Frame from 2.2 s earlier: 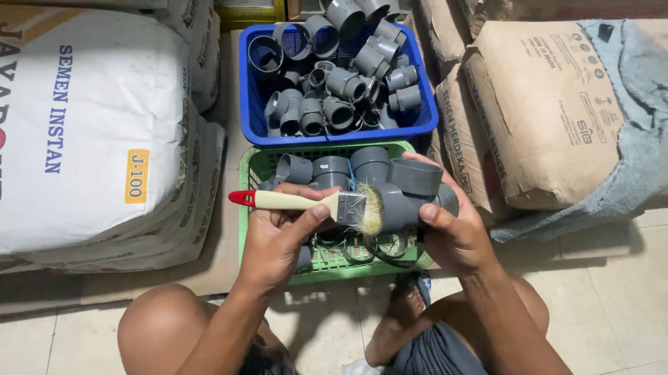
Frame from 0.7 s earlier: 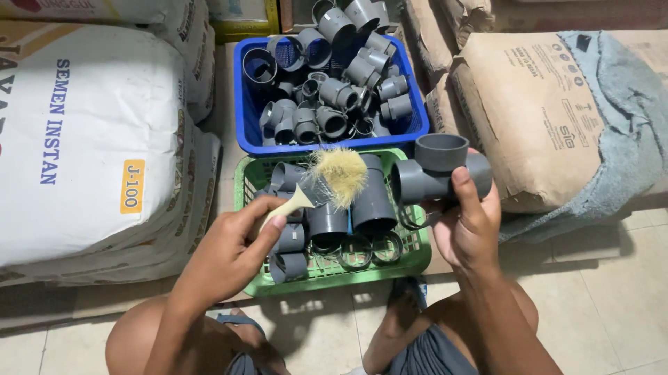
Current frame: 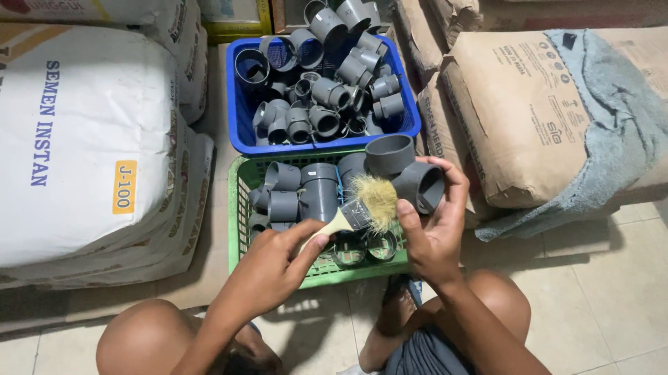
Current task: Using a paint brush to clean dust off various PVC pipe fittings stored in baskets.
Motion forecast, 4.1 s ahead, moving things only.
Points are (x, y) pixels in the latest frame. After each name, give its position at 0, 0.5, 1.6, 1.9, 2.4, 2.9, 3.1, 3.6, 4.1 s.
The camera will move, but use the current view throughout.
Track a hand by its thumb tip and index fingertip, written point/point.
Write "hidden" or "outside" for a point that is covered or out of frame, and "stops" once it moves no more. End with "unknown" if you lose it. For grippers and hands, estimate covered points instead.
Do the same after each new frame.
paint brush with cream and red handle: (332, 227) (307, 201) (332, 237) (330, 237) (296, 201) (345, 228) (337, 223) (340, 226) (332, 210)
gray PVC tee fitting with strap: (402, 177) (398, 190) (379, 211) (386, 218) (428, 181) (432, 185) (421, 193) (425, 184) (409, 184)
left hand: (324, 239)/(330, 241) (298, 217)/(313, 210) (324, 244)/(331, 248) (331, 256)/(317, 237) (292, 214)/(307, 221) (340, 242)/(353, 229) (332, 237)/(346, 220) (337, 239)/(350, 221) (325, 228)/(339, 197)
right hand: (406, 201)/(433, 162) (407, 219)/(435, 165) (372, 238)/(391, 160) (365, 267)/(409, 159) (442, 194)/(431, 161) (462, 181)/(414, 180) (445, 194)/(393, 199) (446, 187)/(407, 182) (415, 199)/(430, 168)

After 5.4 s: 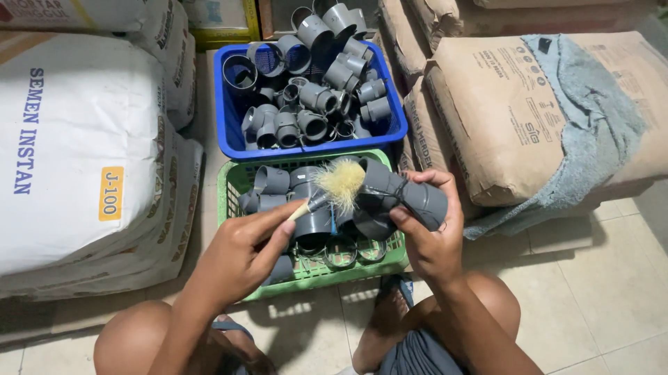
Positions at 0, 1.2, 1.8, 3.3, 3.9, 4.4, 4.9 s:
paint brush with cream and red handle: (301, 211) (313, 247) (293, 233) (309, 233) (312, 226) stops
gray PVC tee fitting with strap: (395, 200) (378, 217) (395, 207) (403, 215) (405, 218) (408, 212) (404, 212)
left hand: (291, 228)/(309, 202) (307, 251)/(304, 274) (282, 238)/(299, 259) (300, 239)/(321, 248) (305, 235)/(321, 225) (305, 233)/(321, 217) (314, 239)/(327, 216)
right hand: (396, 210)/(419, 179) (383, 231)/(402, 153) (417, 199)/(410, 170) (439, 201)/(421, 175) (434, 204)/(424, 183) (441, 204)/(429, 176) (433, 207)/(422, 174)

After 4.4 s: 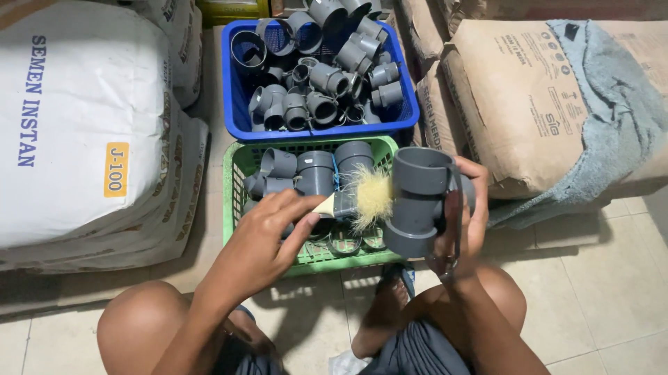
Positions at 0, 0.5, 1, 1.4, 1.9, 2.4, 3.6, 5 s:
paint brush with cream and red handle: (324, 207) (325, 211) (326, 199) (327, 197) (335, 209) (337, 214) (338, 221) (332, 198)
gray PVC tee fitting with strap: (422, 201) (418, 201) (417, 199) (423, 191) (433, 190) (426, 195) (433, 192) (423, 185)
left hand: (314, 219)/(331, 203) (323, 225)/(337, 202) (319, 213)/(329, 194) (319, 211)/(328, 192) (323, 219)/(342, 203) (326, 227)/(343, 210) (325, 232)/(347, 216) (322, 212)/(330, 196)
right hand: (458, 194)/(444, 165) (449, 197)/(437, 163) (443, 202)/(445, 165) (421, 201)/(453, 161) (464, 184)/(454, 158) (455, 183)/(442, 167) (467, 182)/(456, 163) (409, 193)/(449, 160)

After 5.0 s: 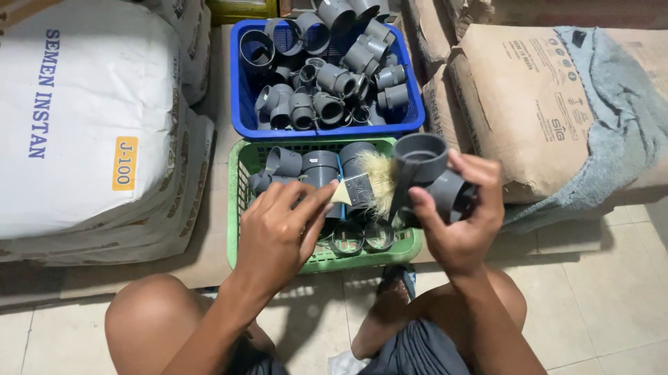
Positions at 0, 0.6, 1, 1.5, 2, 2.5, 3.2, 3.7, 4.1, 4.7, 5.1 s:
paint brush with cream and red handle: (336, 195) (328, 199) (328, 199) (329, 202) (328, 198) (340, 201) (336, 210) (338, 196) (342, 189) (332, 209) (316, 188)
gray PVC tee fitting with strap: (428, 183) (421, 196) (415, 196) (415, 195) (413, 203) (417, 200) (433, 189) (426, 188) (404, 192) (418, 188) (407, 188)
left hand: (327, 208)/(335, 192) (316, 210)/(339, 196) (321, 212)/(336, 195) (323, 213)/(337, 199) (322, 211)/(335, 191) (335, 214)/(343, 198) (334, 217)/(346, 206) (333, 216)/(345, 190) (340, 220)/(343, 184) (326, 214)/(346, 200) (311, 196)/(326, 169)
right hand: (413, 191)/(454, 158) (454, 175)/(438, 157) (444, 182)/(433, 170) (444, 183)/(435, 169) (438, 189)/(435, 175) (427, 206)/(444, 173) (476, 182)/(457, 159) (449, 182)/(447, 157) (406, 192)/(424, 155) (449, 178)/(437, 163) (435, 189)/(435, 167)

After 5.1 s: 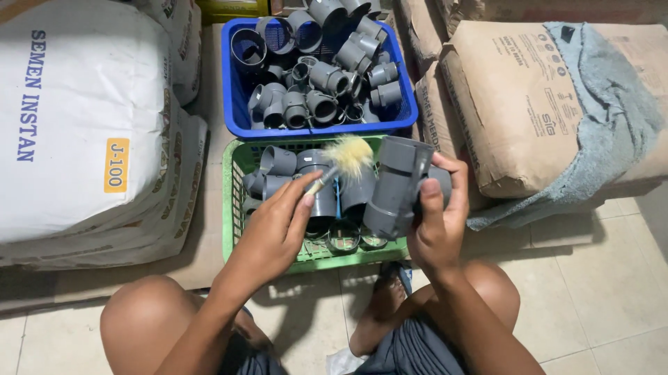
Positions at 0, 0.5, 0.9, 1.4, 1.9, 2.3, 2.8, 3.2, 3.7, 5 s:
paint brush with cream and red handle: (313, 189) (345, 179) (363, 192) (387, 186) (450, 221) (457, 259) (409, 243) (408, 213) (446, 226) (438, 246)
gray PVC tee fitting with strap: (403, 187) (335, 204) (328, 231) (324, 240) (305, 203) (322, 200) (315, 191) (326, 206) (303, 187) (317, 192)
left hand: (309, 196)/(323, 169) (344, 230)/(347, 188) (319, 235)/(344, 214) (306, 239)/(345, 225) (267, 185)/(347, 200) (283, 172)/(342, 176) (329, 211)/(322, 177) (347, 230)/(326, 174) (295, 189)/(302, 171) (312, 208)/(324, 179)
right hand: (431, 188)/(431, 167) (388, 235)/(364, 192) (372, 212)/(353, 193) (382, 197)/(377, 175) (449, 231)/(450, 191) (460, 272)/(454, 234) (389, 237)/(392, 206) (404, 210)/(397, 206) (439, 230)/(444, 216) (435, 250)/(423, 237)

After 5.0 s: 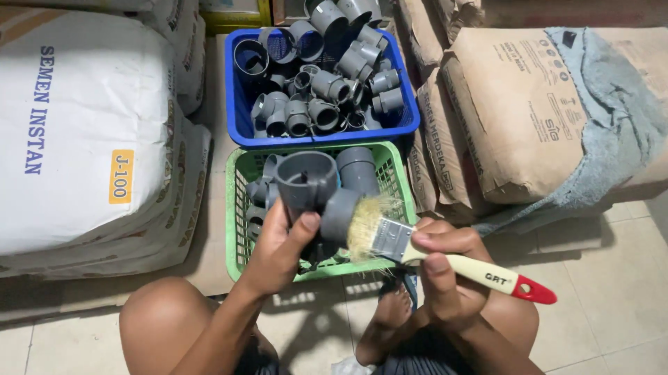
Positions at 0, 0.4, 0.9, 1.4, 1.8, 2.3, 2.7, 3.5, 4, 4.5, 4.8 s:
paint brush with cream and red handle: (438, 255) (463, 234) (433, 268) (476, 220) (453, 229) (446, 283) (436, 288) (423, 295) (388, 283) (433, 279) (461, 263)
gray PVC tee fitting with strap: (317, 201) (337, 215) (333, 208) (317, 204) (325, 229) (310, 236) (308, 229) (294, 199) (310, 199) (293, 199) (314, 196)
left hand: (312, 217)/(324, 188) (342, 242)/(333, 189) (332, 226)/(343, 194) (315, 222)/(325, 190) (297, 201)/(357, 232) (291, 201)/(345, 240) (288, 233)/(360, 219) (266, 201)/(327, 183) (275, 193)/(337, 175) (284, 202)/(319, 182) (330, 217)/(304, 161)
right hand: (435, 259)/(423, 246) (468, 225)/(443, 229) (412, 268)/(407, 255) (483, 224)/(471, 212) (461, 236)/(450, 221) (440, 287)/(423, 272) (432, 293)/(417, 279) (406, 302)/(389, 291) (359, 282)/(351, 266) (429, 286)/(395, 270) (492, 292)/(448, 256)

